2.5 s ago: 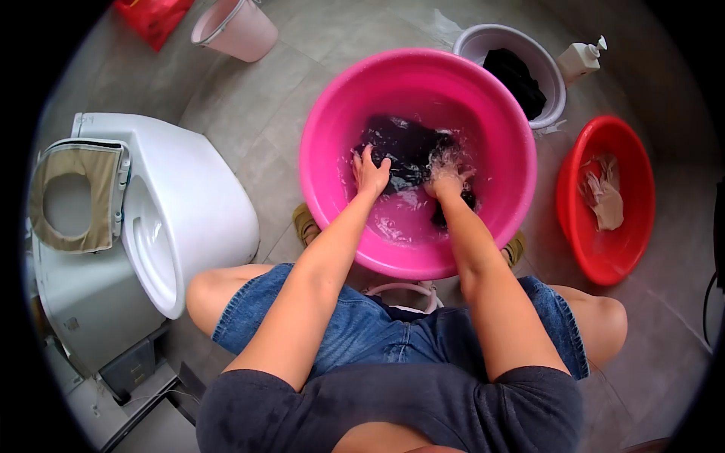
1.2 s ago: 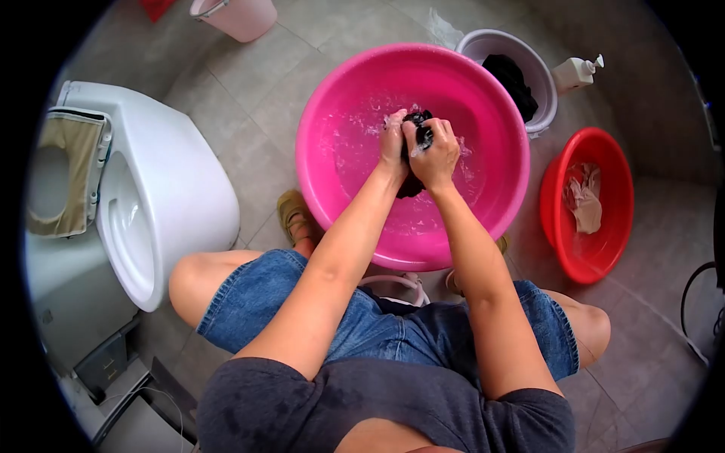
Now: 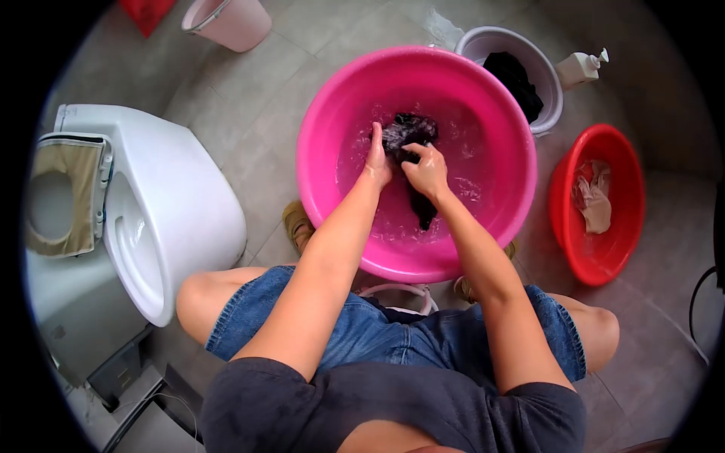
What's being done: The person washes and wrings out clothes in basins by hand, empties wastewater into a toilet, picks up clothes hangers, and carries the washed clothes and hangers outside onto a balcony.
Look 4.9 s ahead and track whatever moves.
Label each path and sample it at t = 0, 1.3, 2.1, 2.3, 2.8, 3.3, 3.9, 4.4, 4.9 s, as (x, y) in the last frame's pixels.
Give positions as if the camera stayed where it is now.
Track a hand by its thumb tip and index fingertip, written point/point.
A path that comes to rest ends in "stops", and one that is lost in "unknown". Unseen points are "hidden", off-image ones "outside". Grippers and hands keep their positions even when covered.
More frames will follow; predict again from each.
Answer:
wet black garment: (410, 147) (409, 164) (409, 158) (405, 161) (410, 156) (413, 167) (405, 166) (399, 158) (398, 155)
left hand: (373, 120)/(400, 124) (377, 141)/(375, 134) (396, 151)/(385, 128) (383, 133)/(367, 129) (392, 126)/(408, 125) (376, 118)/(392, 122) (358, 143)/(382, 146) (385, 139)/(366, 121) (394, 147)/(366, 141)
right hand: (406, 164)/(406, 151) (418, 177)/(437, 154) (429, 174)/(435, 150) (418, 176)/(421, 151) (369, 184)/(384, 168) (437, 128)/(450, 130) (411, 153)/(406, 132) (415, 196)/(430, 146) (415, 187)/(415, 176)

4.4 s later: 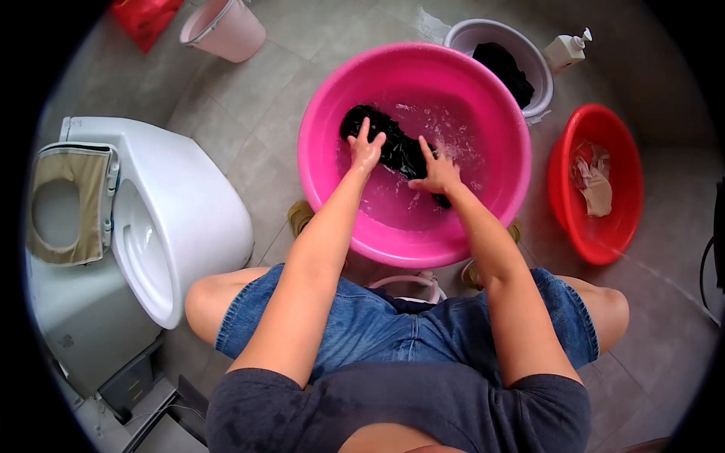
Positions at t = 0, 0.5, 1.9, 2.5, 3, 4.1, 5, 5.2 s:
wet black garment: (397, 151) (396, 149) (405, 160) (413, 159) (405, 129) (408, 172) (439, 160) (439, 135)
left hand: (382, 134)/(362, 118) (391, 141)/(364, 138) (390, 164)/(381, 139) (379, 123)/(412, 130) (390, 123)/(413, 117) (382, 156)/(375, 158) (369, 123)/(413, 115) (356, 120)/(401, 104)
right hand: (415, 187)/(426, 137) (415, 179)/(415, 169) (417, 181)/(413, 145) (415, 160)/(410, 145) (388, 159)/(404, 119) (429, 170)/(434, 157) (473, 214)/(451, 170) (490, 140)/(472, 124)

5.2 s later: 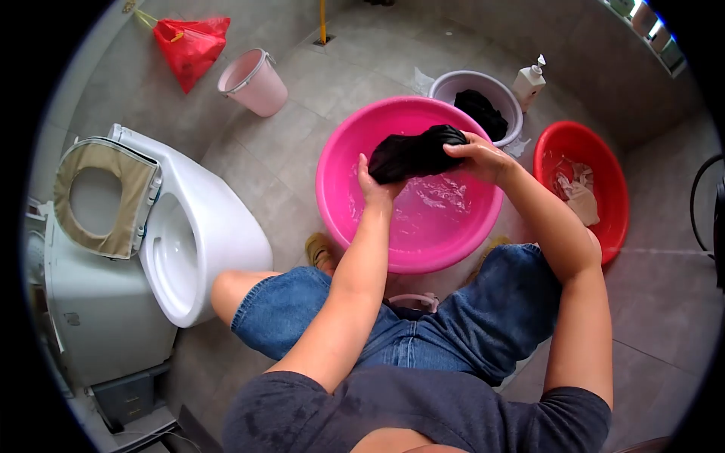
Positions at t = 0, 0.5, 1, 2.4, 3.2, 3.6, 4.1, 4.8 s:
wet black garment: (416, 155) (426, 136) (420, 133) (435, 152) (403, 130) (409, 122) (404, 126) (427, 153)
left hand: (359, 152)/(391, 140) (438, 167)/(435, 164) (424, 172)/(443, 154) (461, 183)/(463, 180) (422, 184)/(451, 204) (402, 151)/(399, 136) (385, 102)/(392, 100) (464, 184)/(460, 175)
right hand: (444, 147)/(434, 141) (425, 106)/(420, 116) (426, 100)/(422, 110) (408, 109)/(406, 109) (440, 109)/(428, 106) (438, 136)/(442, 116) (454, 125)/(455, 117) (401, 118)/(408, 127)

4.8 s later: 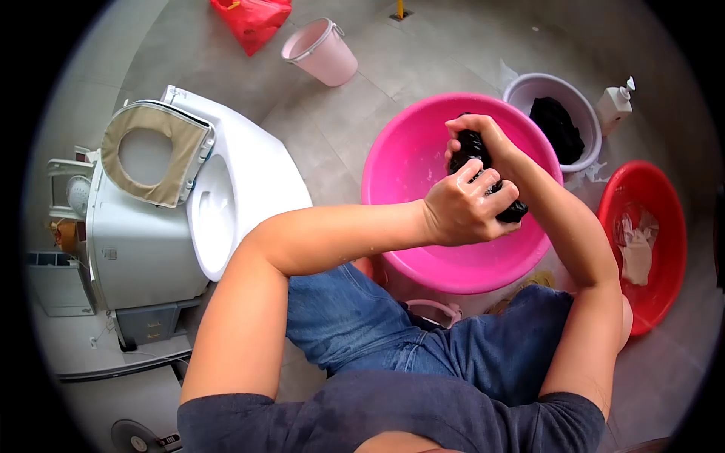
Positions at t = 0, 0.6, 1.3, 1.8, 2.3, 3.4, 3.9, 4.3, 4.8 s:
large pink plastic basin: (459, 193) (459, 193) (465, 196) (466, 191) (445, 199) (165, 266) (164, 271) (153, 271) (146, 284)
wet black garment: (480, 164) (473, 177) (567, 116) (501, 238) stops
left hand: (504, 218)/(500, 209) (479, 225)/(480, 216) (405, 178)/(397, 148) (390, 214)/(378, 207) (352, 226)/(345, 223) (163, 313)/(172, 299) (172, 301)/(177, 296) (175, 308)/(182, 297) (181, 303)/(187, 293)
right hand: (449, 123)/(456, 135) (454, 137)/(455, 142) (599, 106)/(607, 120) (537, 153)/(552, 150) (524, 159)/(536, 155) (90, 128)/(110, 99) (75, 172)/(85, 144) (69, 185)/(75, 163) (72, 220)/(75, 206)

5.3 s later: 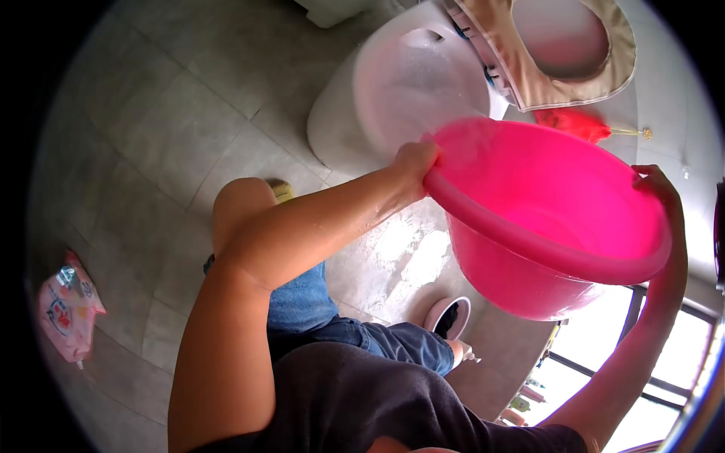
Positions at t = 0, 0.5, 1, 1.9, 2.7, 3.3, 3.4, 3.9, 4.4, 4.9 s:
large pink plastic basin: (546, 215) (558, 179) (602, 178) (496, 247) (499, 275) (495, 344) (483, 358) (462, 374) (464, 373) (446, 367)
red plastic basin: (435, 366) (435, 366) (435, 366) (435, 366) (435, 366) (435, 366) (435, 366) (433, 323) (425, 335) (414, 299)
left hand: (443, 159)/(446, 158) (442, 162)/(444, 168) (492, 193)/(491, 204) (514, 195)/(515, 185) (514, 170)/(508, 169) (477, 276)/(474, 275) (462, 289)/(460, 288) (421, 326)/(413, 322) (414, 307)/(412, 303) (407, 246)/(405, 241)
right hand: (640, 190)/(632, 181) (645, 123)/(650, 98) (660, 101)/(660, 60) (504, 304)/(502, 299) (483, 299)/(483, 298) (466, 372)/(463, 371) (454, 383)/(451, 381) (433, 394)/(429, 393) (438, 399)/(434, 399) (428, 389)/(425, 388)

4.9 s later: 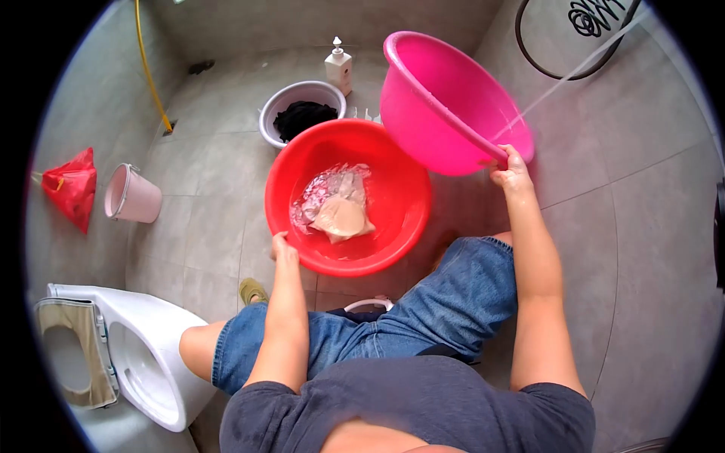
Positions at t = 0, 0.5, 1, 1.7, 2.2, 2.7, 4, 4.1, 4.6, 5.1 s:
large pink plastic basin: (453, 106) (438, 125) (425, 127) (419, 130) stops
red plastic basin: (349, 197) (309, 216) stops
beige garment: (342, 216) (342, 216) (342, 216) (281, 218) (272, 197) (304, 202) (296, 187) (299, 189) (335, 246) (337, 249)
small pale pink garment: (310, 207) (310, 207) (310, 207) (237, 194) (237, 211) (265, 201) (263, 158) (267, 161) (282, 176) (263, 178)
left hand: (287, 230)/(285, 229) (250, 261)/(250, 257) (293, 240)/(276, 221) (290, 231)/(285, 220) (288, 207)/(299, 211) (321, 225)/(307, 209) (296, 191)/(300, 190) (301, 193)/(303, 191) (315, 226)/(305, 214) (289, 219)/(277, 221)
right hand: (498, 143)/(497, 147) (453, 161)/(453, 165) (419, 171)/(427, 177) (327, 229)/(324, 222) (320, 196)/(312, 192) (328, 215)/(331, 189) (291, 183)/(295, 184) (299, 173)/(300, 181) (331, 223)/(335, 219) (314, 220)/(309, 215)

